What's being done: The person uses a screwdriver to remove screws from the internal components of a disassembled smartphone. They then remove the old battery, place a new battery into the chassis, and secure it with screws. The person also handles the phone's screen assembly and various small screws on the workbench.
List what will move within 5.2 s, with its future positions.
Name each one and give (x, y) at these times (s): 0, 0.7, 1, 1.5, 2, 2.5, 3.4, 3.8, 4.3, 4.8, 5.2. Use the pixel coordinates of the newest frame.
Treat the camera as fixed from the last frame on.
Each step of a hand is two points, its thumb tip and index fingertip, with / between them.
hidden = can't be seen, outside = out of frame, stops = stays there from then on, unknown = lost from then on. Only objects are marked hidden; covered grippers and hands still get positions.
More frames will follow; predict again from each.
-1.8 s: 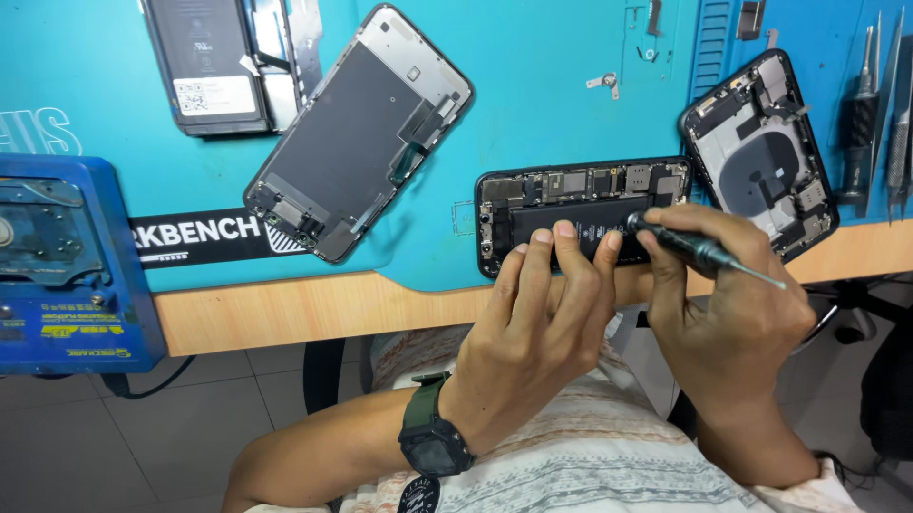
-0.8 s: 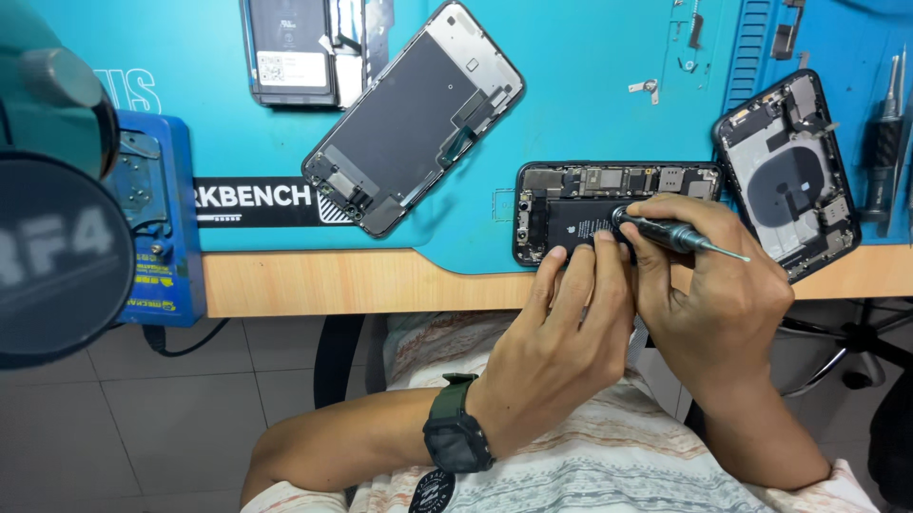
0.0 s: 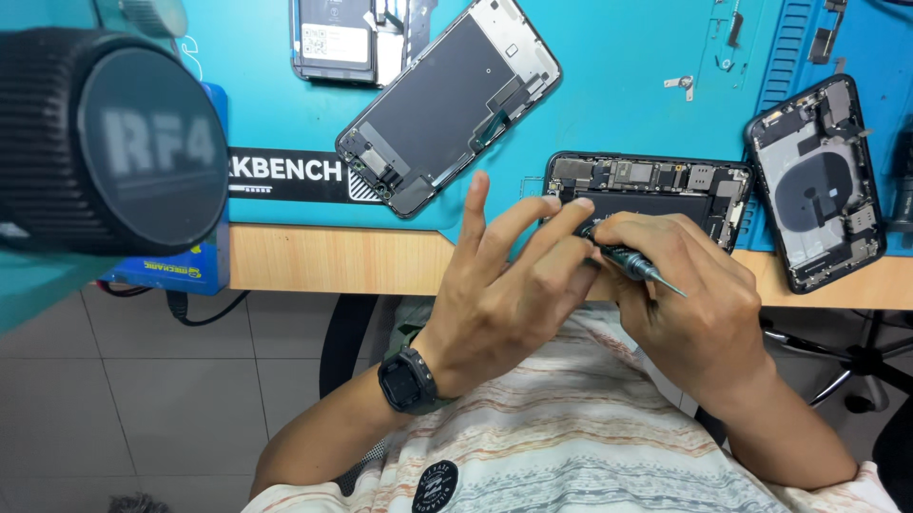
black-handled precision screwdriver: (628, 261) (652, 272) (653, 267) (722, 264) (756, 230) (760, 243) (643, 232) (620, 255) (721, 247) (757, 247) (729, 273)
left hand: (596, 250)/(579, 248) (609, 244)/(608, 205) (606, 246)/(607, 203) (631, 273)/(640, 252) (659, 294)/(665, 235) (648, 282)/(662, 235) (628, 314)/(635, 258) (598, 303)/(566, 329) (634, 268)/(649, 241) (633, 276)/(653, 235) (634, 269)/(636, 229)
right hand: (617, 235)/(602, 235) (620, 250)/(623, 243) (620, 246)/(621, 239) (683, 239)/(696, 227) (708, 220)/(718, 215) (709, 228)/(723, 226) (618, 199)/(618, 196) (606, 235)/(599, 232) (675, 227)/(690, 217) (703, 229)/(721, 221) (687, 240)/(708, 230)

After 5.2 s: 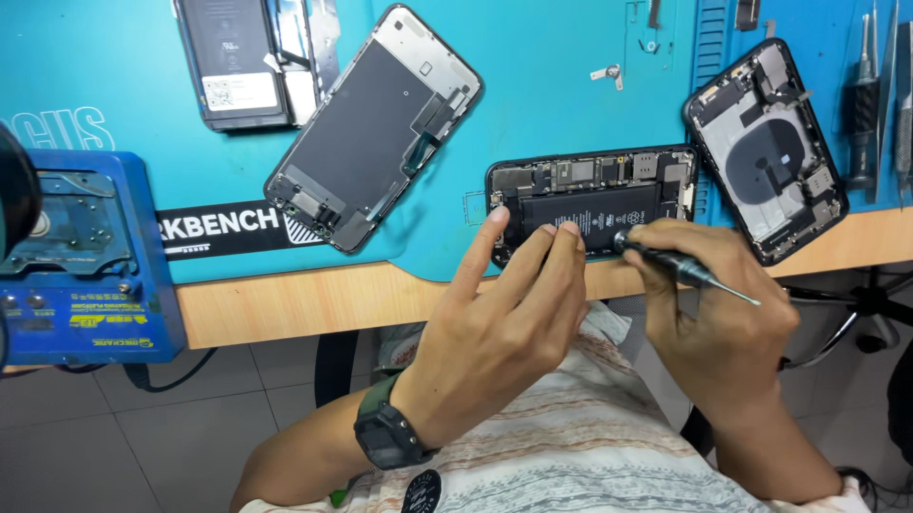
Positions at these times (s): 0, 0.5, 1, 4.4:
black-handled precision screwdriver: (679, 265) (618, 267) (583, 233) (867, 98)
left hand: (581, 278)/(577, 238) (540, 272)/(526, 241) (487, 286)/(531, 266) (582, 286)/(573, 248)
right hand: (634, 236)/(653, 224) (582, 246)/(596, 227) (549, 220)/(557, 212) (812, 154)/(815, 146)

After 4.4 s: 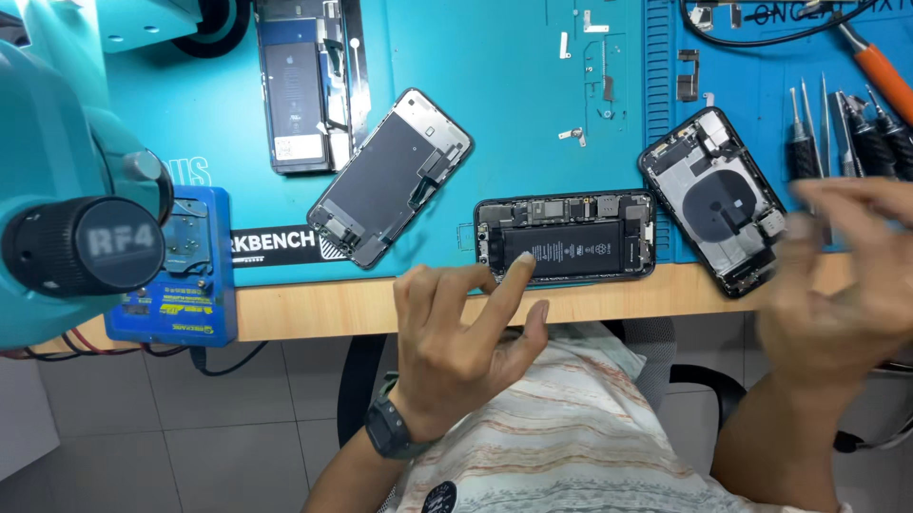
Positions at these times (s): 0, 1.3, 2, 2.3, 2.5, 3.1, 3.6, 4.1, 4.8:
left hand: (542, 308)/(530, 275) (582, 278)/(573, 264) (594, 293)/(581, 236) (577, 300)/(567, 227) (572, 298)/(561, 219) (615, 299)/(591, 225) (627, 296)/(590, 213) (617, 282)/(592, 220) (587, 287)/(561, 252)
right hand: (747, 207)/(744, 200) (595, 207)/(604, 207) (782, 213)/(787, 198) (857, 217)/(854, 200) (858, 215)/(857, 204) (852, 222)/(861, 210) (826, 209)/(829, 204) (819, 211)/(822, 203) (734, 155)/(755, 142)

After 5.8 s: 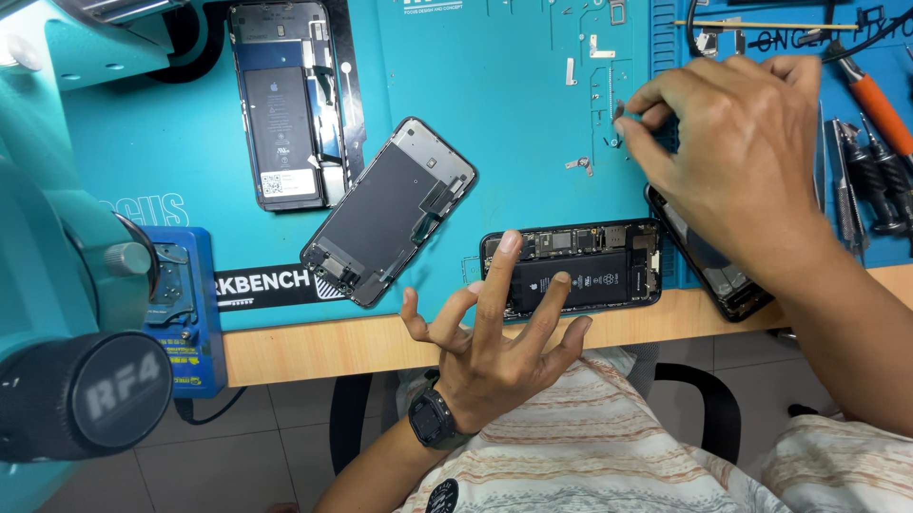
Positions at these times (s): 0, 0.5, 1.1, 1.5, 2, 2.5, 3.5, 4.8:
small metal cover bracket: (618, 111) (625, 110) (629, 258) (625, 268) (601, 239) (608, 235) (604, 235) hidden
left hand: (586, 307)/(565, 291) (586, 306)/(568, 296) (611, 278)/(629, 249) (613, 279)/(635, 255) (584, 248)/(593, 257) (593, 240)/(606, 240) (598, 254)/(595, 251) (601, 263)/(617, 247)
right hand: (622, 112)/(639, 113) (621, 120)/(635, 118) (627, 256)/(632, 218) (623, 268)/(637, 235) (703, 280)/(724, 280) (692, 278)/(706, 283) (688, 280)/(703, 283) (682, 283)/(700, 283)

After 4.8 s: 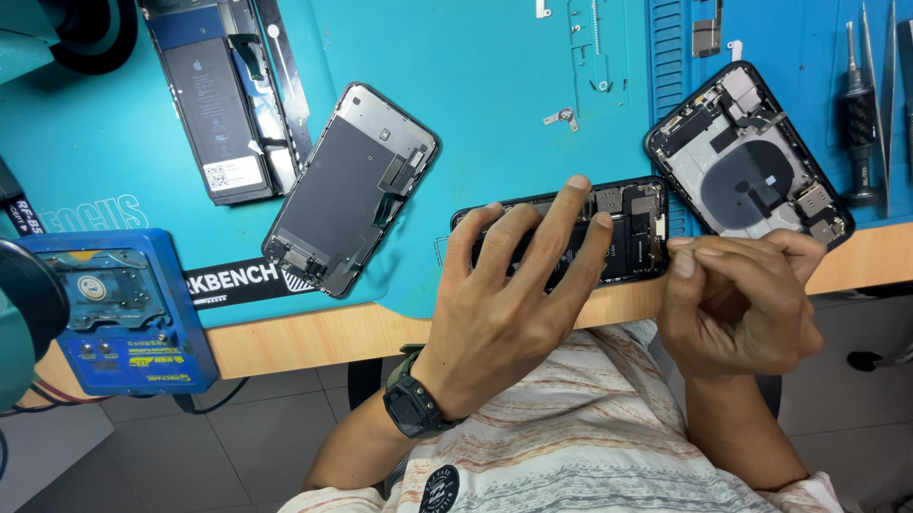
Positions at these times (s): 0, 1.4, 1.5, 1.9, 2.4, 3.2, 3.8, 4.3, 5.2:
left hand: (580, 242)/(599, 222) (590, 307)/(555, 247) (588, 308)/(552, 250) (614, 298)/(587, 239) (614, 295)/(567, 248) (579, 306)/(544, 250) (593, 294)/(561, 223) (588, 295)/(560, 225) (580, 298)/(554, 227)
right hand: (686, 255)/(707, 255) (809, 60)/(823, 47) (811, 50)/(818, 45) (763, 112)/(768, 114) (736, 113)/(740, 122) (619, 207)/(626, 186) (595, 240)/(589, 216) (594, 238)/(589, 213) (571, 267)/(589, 217)

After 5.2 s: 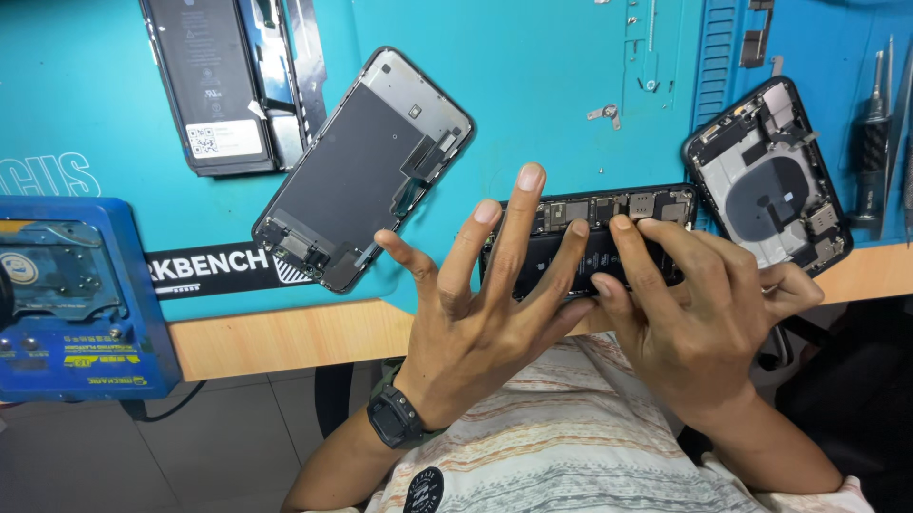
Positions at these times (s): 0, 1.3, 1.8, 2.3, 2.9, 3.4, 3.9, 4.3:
right hand: (600, 270)/(616, 220) (600, 276)/(629, 212) (591, 284)/(627, 217) (587, 286)/(617, 220) (598, 290)/(617, 221) (610, 295)/(621, 218) (609, 286)/(623, 226) (597, 296)/(620, 225)

